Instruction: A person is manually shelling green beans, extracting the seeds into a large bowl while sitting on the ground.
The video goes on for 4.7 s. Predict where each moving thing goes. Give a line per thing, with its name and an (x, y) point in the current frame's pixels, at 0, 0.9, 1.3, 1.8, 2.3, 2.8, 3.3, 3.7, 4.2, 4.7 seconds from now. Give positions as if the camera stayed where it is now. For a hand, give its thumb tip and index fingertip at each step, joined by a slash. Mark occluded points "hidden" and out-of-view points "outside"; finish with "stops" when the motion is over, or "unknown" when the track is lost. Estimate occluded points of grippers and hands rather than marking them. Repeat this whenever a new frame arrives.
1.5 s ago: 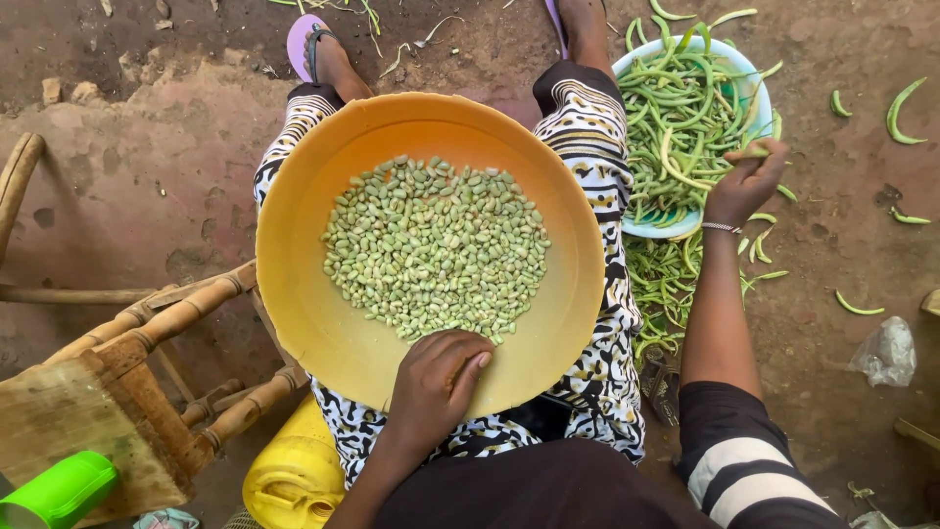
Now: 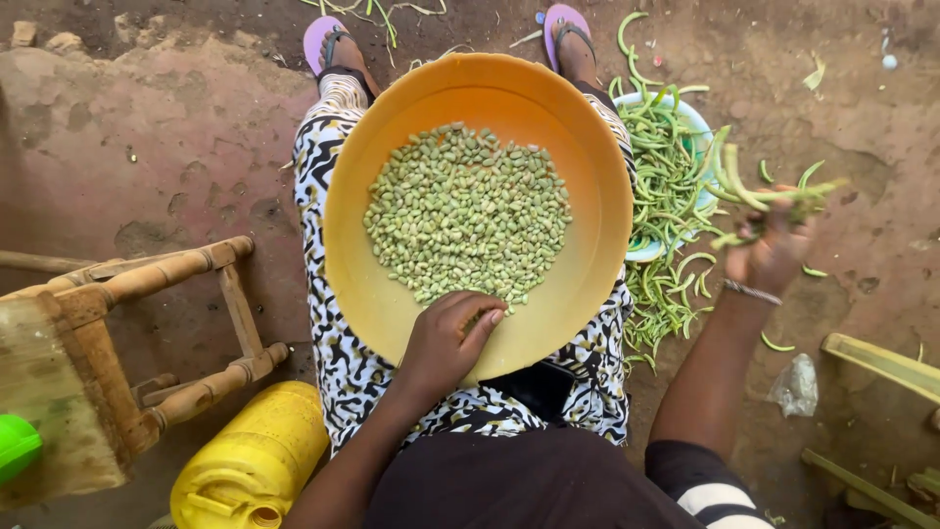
large orange-yellow plastic bowl: (479, 216) (488, 244) stops
handful of green bean pods: (764, 193) (440, 345) (426, 380) (468, 369) (457, 387) stops
green bean pod: hidden hidden hidden (532, 301) (530, 297) (575, 266) (503, 307) (500, 312) (492, 314) (489, 309)
left hand: (497, 311)/(507, 305) (384, 308)/(407, 292) (403, 317)/(413, 293) (483, 322)/(491, 307) (485, 312)/(494, 294) (472, 319)/(483, 302) (474, 322)/(486, 304) (473, 323)/(472, 305) (484, 328)/(494, 319) (481, 319)/(487, 334)
right hand: (784, 192)/(784, 188) (509, 305)/(501, 262) (503, 317)/(490, 288) (524, 308)/(516, 279) (526, 303)/(507, 291) (577, 267)/(553, 274) (518, 302)/(501, 282) (545, 283)/(513, 272) (521, 287)/(511, 278) (511, 288)/(502, 290)

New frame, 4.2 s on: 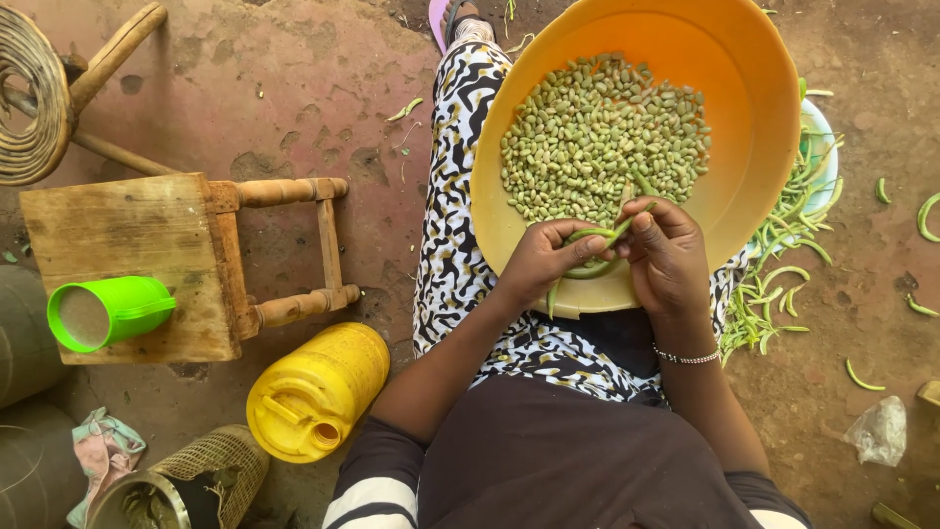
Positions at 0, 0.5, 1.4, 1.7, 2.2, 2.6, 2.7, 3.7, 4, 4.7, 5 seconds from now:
green bean pod: (608, 235) (604, 231) (591, 258) (615, 224) (613, 223) (615, 222) (615, 221) (596, 215) (589, 218) (596, 215) (588, 210)
green bean pod: hidden hidden hidden (590, 220) (585, 224) (584, 217) (588, 218) (570, 203) (574, 202) (572, 203) (558, 194)
left hand: (605, 240)/(611, 238) (599, 237)/(599, 255) (596, 249)/(567, 264) (604, 226)/(619, 243) (601, 230)/(611, 251) (597, 222)/(611, 246) (601, 225)/(612, 247) (593, 214)/(591, 214) (579, 209)/(587, 212) (578, 212)/(583, 211) (573, 203)/(576, 205)
right hand: (641, 213)/(628, 207) (630, 213)/(617, 217) (603, 254)/(597, 271) (649, 220)/(653, 194) (601, 233)/(604, 215) (615, 225)/(604, 213) (619, 220)/(606, 214) (596, 220)/(595, 220) (592, 221)/(585, 225) (600, 222)/(597, 210) (610, 216)/(602, 203)

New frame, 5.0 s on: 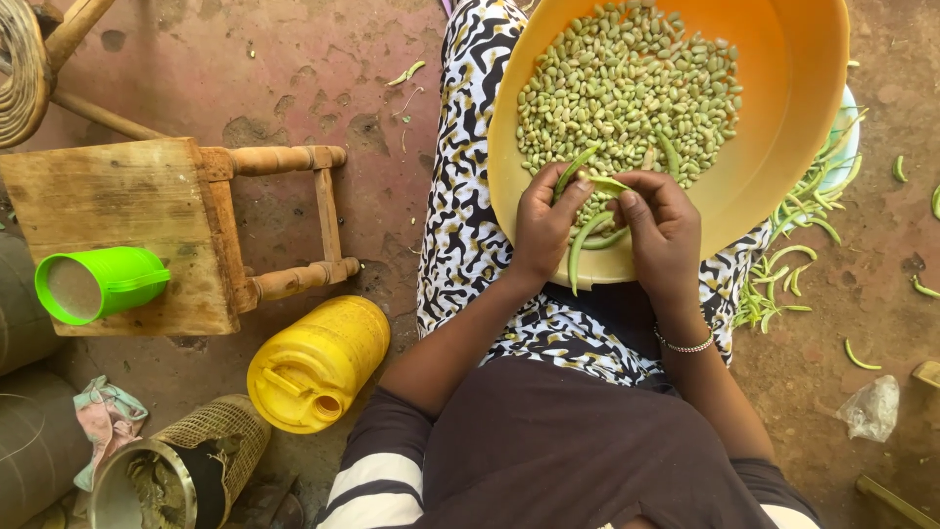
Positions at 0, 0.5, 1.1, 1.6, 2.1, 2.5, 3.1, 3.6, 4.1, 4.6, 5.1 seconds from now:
green bean pod: (604, 184) (609, 177) (626, 150) (624, 138) (620, 139) (616, 133) (619, 134) (625, 137) (622, 137) (619, 153) (616, 152)
green bean pod: (573, 166) (574, 149) (585, 118) (585, 106) (580, 106) (579, 100) (579, 100) (586, 103) (583, 107) (580, 121) (580, 120)
left hand: (589, 175)/(591, 178) (600, 165)/(600, 168) (613, 134)/(597, 106) (612, 124)/(615, 104) (605, 123)/(606, 104) (601, 116)/(607, 112) (603, 122)/(609, 110) (611, 125)/(613, 101) (612, 124)/(618, 106) (606, 136)/(610, 122) (601, 137)/(579, 112)
right hand: (627, 191)/(619, 176) (629, 193)/(646, 167) (557, 284)/(542, 279) (568, 283)/(548, 276) (556, 332)/(565, 336) (591, 322)/(583, 314) (557, 257)/(531, 232) (554, 237)/(534, 228) (549, 307)/(515, 298) (504, 338)/(502, 348) (537, 339)/(520, 348)

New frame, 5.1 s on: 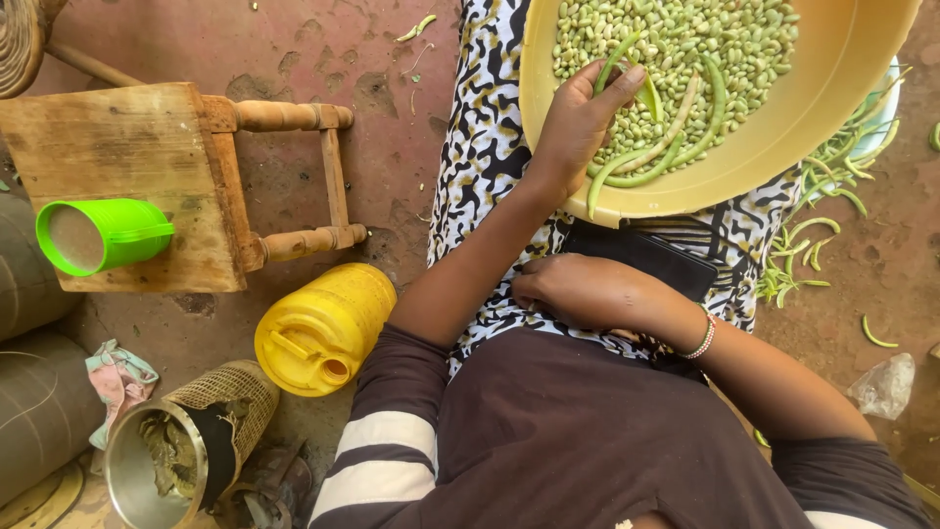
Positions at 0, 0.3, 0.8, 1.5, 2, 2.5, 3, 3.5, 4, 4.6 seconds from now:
large orange-yellow plastic bowl: (717, 44) (717, 44) (717, 44) (717, 44) (691, 69) (702, 62) stops
green bean pod: (651, 96) (641, 88) (630, 98) (628, 99) (677, 100) (688, 150) (811, 191) hidden hidden hidden
green bean pod: (613, 60) (603, 52) (588, 69) (587, 70) (628, 66) (654, 112) (664, 119) (676, 118) (699, 120) (694, 147)
black smartphone: (643, 260) (643, 260) (628, 257) (620, 261) (652, 275) stops
left hand: (639, 74)/(609, 56) (627, 69)/(631, 65) (615, 76)/(617, 81) (614, 79)/(613, 81) (666, 81)/(666, 89) (687, 134)/(676, 147) (697, 141)/(696, 145) (662, 128)/(679, 170) (683, 140)/(692, 150) (671, 159)/(670, 200)
right hand: (556, 299)/(539, 308) (642, 201)/(643, 139) (647, 262)/(650, 254) (642, 256)/(655, 244) (655, 230)/(635, 227) (683, 170)/(705, 134) (797, 197)/(802, 180) (823, 205)/(800, 204) (701, 116)/(697, 109) (709, 137)/(686, 145)

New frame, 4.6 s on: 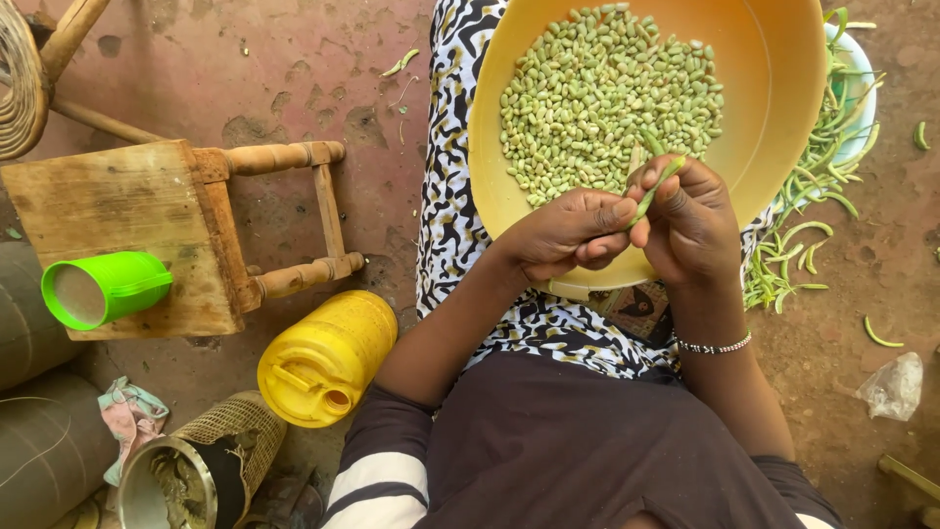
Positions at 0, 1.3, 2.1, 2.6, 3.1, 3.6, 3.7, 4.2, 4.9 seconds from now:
green bean pod: (655, 187) (637, 172) (610, 201) (601, 182) (593, 158) (585, 163) (587, 164) (584, 168) (587, 190)
left hand: (633, 202)/(635, 240) (625, 190)/(629, 183) (614, 188)/(591, 172) (600, 176)/(579, 167) (596, 167)/(571, 150) (595, 172)/(577, 152) (599, 175)/(584, 157) (599, 171)/(604, 166) (611, 197)/(611, 183)
right hand: (670, 175)/(651, 182) (640, 173)/(636, 173) (632, 169)/(622, 170) (604, 196)/(612, 165) (584, 199)/(592, 177) (608, 183)/(613, 179) (614, 183)/(617, 179) (607, 183)/(610, 179) (612, 177)/(608, 174)

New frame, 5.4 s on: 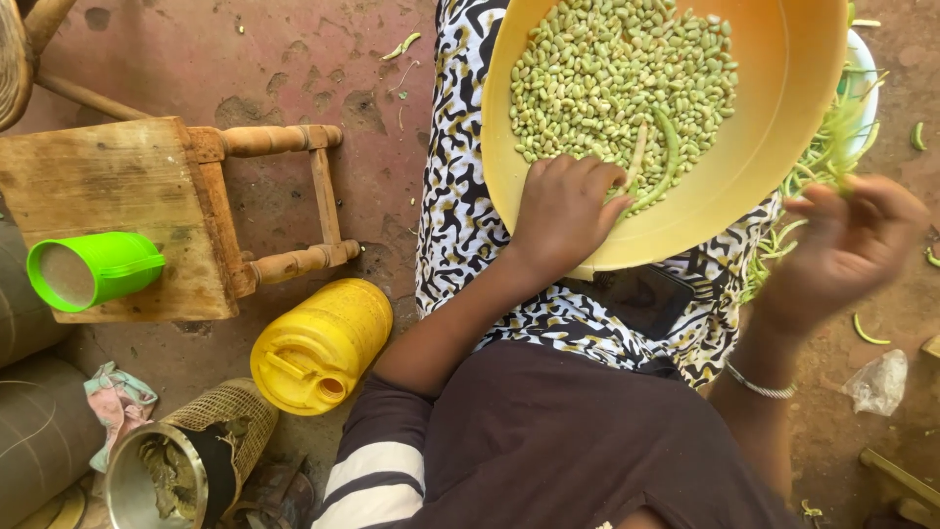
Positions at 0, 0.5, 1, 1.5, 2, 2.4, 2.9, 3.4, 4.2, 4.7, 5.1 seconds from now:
handful of green bean pods: (651, 179) (643, 182) (624, 203) stops
pale yellowish bean pod: (637, 154) (652, 143) (641, 153) (654, 177) (622, 181) (638, 159) (640, 157) (631, 165) (618, 166) (606, 171) (609, 162)
left hand: (632, 200)/(620, 182) (628, 192)/(631, 168) (631, 185)/(627, 151) (634, 187)/(650, 194) (625, 162)/(641, 172) (621, 159)/(628, 158) (611, 155)/(606, 153) (534, 136)/(541, 126) (618, 159)/(629, 162) (603, 153)/(607, 171) (604, 150)/(601, 166)
right hand: (832, 181)/(849, 191) (809, 277)/(803, 262) (651, 143)/(640, 138) (675, 147)/(641, 176) (641, 162)/(639, 143) (630, 162)/(643, 139) (649, 155)/(650, 144) (627, 165)/(618, 158) (636, 162)/(635, 151) (618, 173)/(629, 163) (628, 164)/(626, 156)

